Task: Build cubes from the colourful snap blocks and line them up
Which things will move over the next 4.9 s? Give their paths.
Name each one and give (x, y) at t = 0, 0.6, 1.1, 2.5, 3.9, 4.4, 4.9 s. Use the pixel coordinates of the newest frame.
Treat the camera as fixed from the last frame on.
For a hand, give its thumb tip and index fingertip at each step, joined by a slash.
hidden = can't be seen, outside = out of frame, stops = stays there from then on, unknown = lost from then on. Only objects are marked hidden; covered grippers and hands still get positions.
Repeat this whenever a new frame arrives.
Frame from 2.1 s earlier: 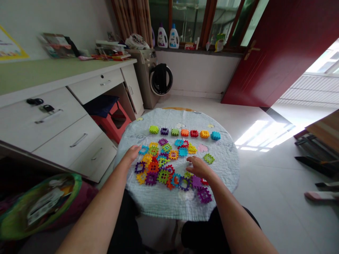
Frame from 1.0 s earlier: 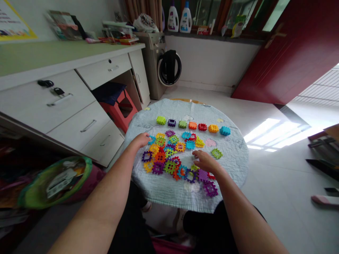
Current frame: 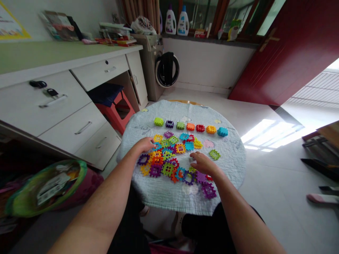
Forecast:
stack of purple snap tiles: (209, 190) (209, 190) (209, 190) (205, 187) (193, 162) (195, 159) (192, 158)
red frame snap tile: (210, 177) (210, 177) (211, 172) (202, 163) stops
dark purple frame snap tile: (189, 178) (189, 178) (188, 175) (184, 156) stops
left hand: (155, 147)/(154, 145) (148, 141)/(148, 137) (150, 143)/(149, 140) stops
right hand: (193, 164)/(189, 158) (194, 162)/(191, 159) (189, 179)/(187, 167) (205, 195)/(205, 177) (191, 167)/(196, 161) (196, 165)/(197, 157) (193, 163)/(194, 157)

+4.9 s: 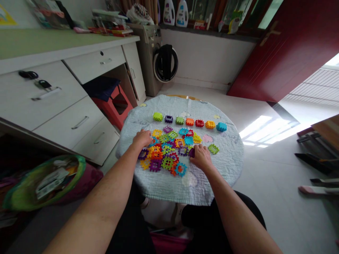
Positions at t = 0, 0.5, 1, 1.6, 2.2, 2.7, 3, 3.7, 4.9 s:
stack of purple snap tiles: (192, 152) (193, 149) (185, 148) (180, 146) (184, 146) (185, 148) (185, 148) (145, 121) (149, 116)
solid purple snap tile: hidden hidden hidden hidden (186, 147) (185, 148) (184, 148) (145, 120) (149, 115)
left hand: (152, 139)/(150, 136) (157, 134)/(158, 130) (185, 152)/(186, 146) (183, 149)/(183, 144) (185, 153)/(185, 142) (181, 154)/(186, 142) (181, 154)/(187, 145) (143, 126)/(145, 119) (146, 121)/(149, 118)
right hand: (193, 158)/(194, 152) (191, 154)/(192, 146) (187, 155)/(184, 146) (193, 153)/(191, 141) (184, 153)/(183, 141) (183, 154)/(182, 140) (184, 155)/(182, 140) (188, 151)/(187, 139) (190, 151)/(188, 141)

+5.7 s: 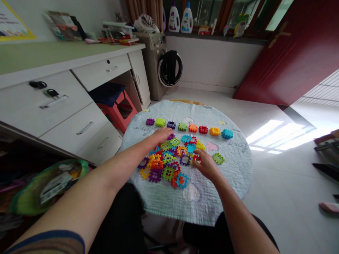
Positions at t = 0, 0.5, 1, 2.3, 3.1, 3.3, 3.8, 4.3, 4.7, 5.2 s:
purple lattice snap tiles: (171, 137) (169, 137) (165, 137) (169, 145) (180, 146) (179, 147) (177, 148) (183, 154) stops
left hand: (166, 138)/(173, 135) (166, 141)/(171, 134) (165, 143)/(165, 134) (171, 152)/(171, 140) (183, 151)/(183, 144) (184, 151)/(181, 143) (183, 150)/(182, 145) (183, 153)/(186, 148) (181, 153)/(183, 154) (183, 155)/(187, 154)
right hand: (195, 161)/(192, 154) (190, 165)/(186, 160) (186, 165)/(179, 153) (186, 157)/(184, 158) (186, 152)/(181, 150) (184, 153)/(180, 154) (180, 156)/(178, 158) (178, 162)/(180, 146) (179, 162)/(181, 148) (178, 165)/(179, 146)

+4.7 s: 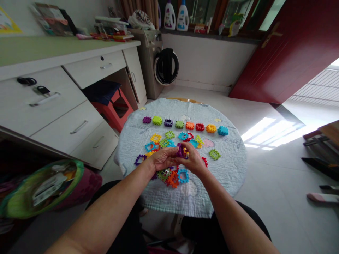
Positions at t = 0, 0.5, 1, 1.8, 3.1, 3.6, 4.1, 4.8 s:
purple lattice snap tiles: (182, 150) (182, 152) (182, 152) (145, 125) (148, 119) stops
left hand: (178, 149)/(180, 151) (180, 152)/(184, 150) (180, 153)/(183, 153) (149, 132)/(148, 122) (144, 125)/(148, 121) (141, 129)/(142, 111) (152, 149)/(153, 144) (157, 150)/(158, 141)
right hand: (176, 158)/(178, 145) (175, 161)/(176, 143) (180, 160)/(178, 146) (181, 155)/(183, 142) (185, 157)/(184, 144) (187, 158)/(185, 149) (195, 159)/(189, 156) (199, 156)/(193, 155)

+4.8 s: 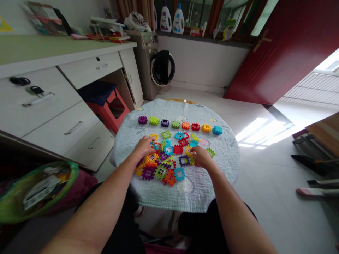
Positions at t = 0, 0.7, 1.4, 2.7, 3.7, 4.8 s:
solid blue snap tile: (194, 143) (198, 147) (197, 145) hidden (175, 143) (184, 144)
blue window snap tile: (168, 150) (168, 150) (168, 150) (158, 138) (162, 146) (175, 146)
left hand: (154, 150)/(154, 141) (158, 141)/(160, 133) (158, 142)/(161, 137) (158, 138)/(157, 133) (158, 146)/(164, 143) (169, 149)/(175, 148)
right hand: (195, 154)/(189, 154) (194, 151)/(200, 142) (198, 142)/(199, 140) (182, 140)/(179, 136) (175, 147)/(174, 139) (184, 148)/(182, 140)

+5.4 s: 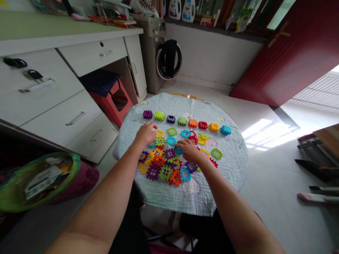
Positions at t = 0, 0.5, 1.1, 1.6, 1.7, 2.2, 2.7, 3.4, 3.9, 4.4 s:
solid blue snap tile: (179, 150) (179, 149) (186, 146) (232, 127) (231, 127) (227, 128) (225, 128) (231, 129) stops
left hand: (154, 133)/(158, 130) (149, 133)/(147, 128) (148, 131)/(147, 125) (149, 131)/(147, 125) (148, 131)/(147, 125) (148, 132)/(147, 125) (148, 131)/(146, 125) (148, 132)/(150, 128) (159, 172)/(166, 152) (172, 150)/(174, 152)
right hand: (186, 152)/(173, 147) (183, 153)/(175, 146) (187, 152)/(184, 142) (230, 133)/(229, 125) (229, 133)/(228, 124) (227, 134)/(225, 124) (227, 133)/(224, 127) (213, 150)/(211, 138) (176, 184)/(172, 167) (190, 158)/(187, 152)

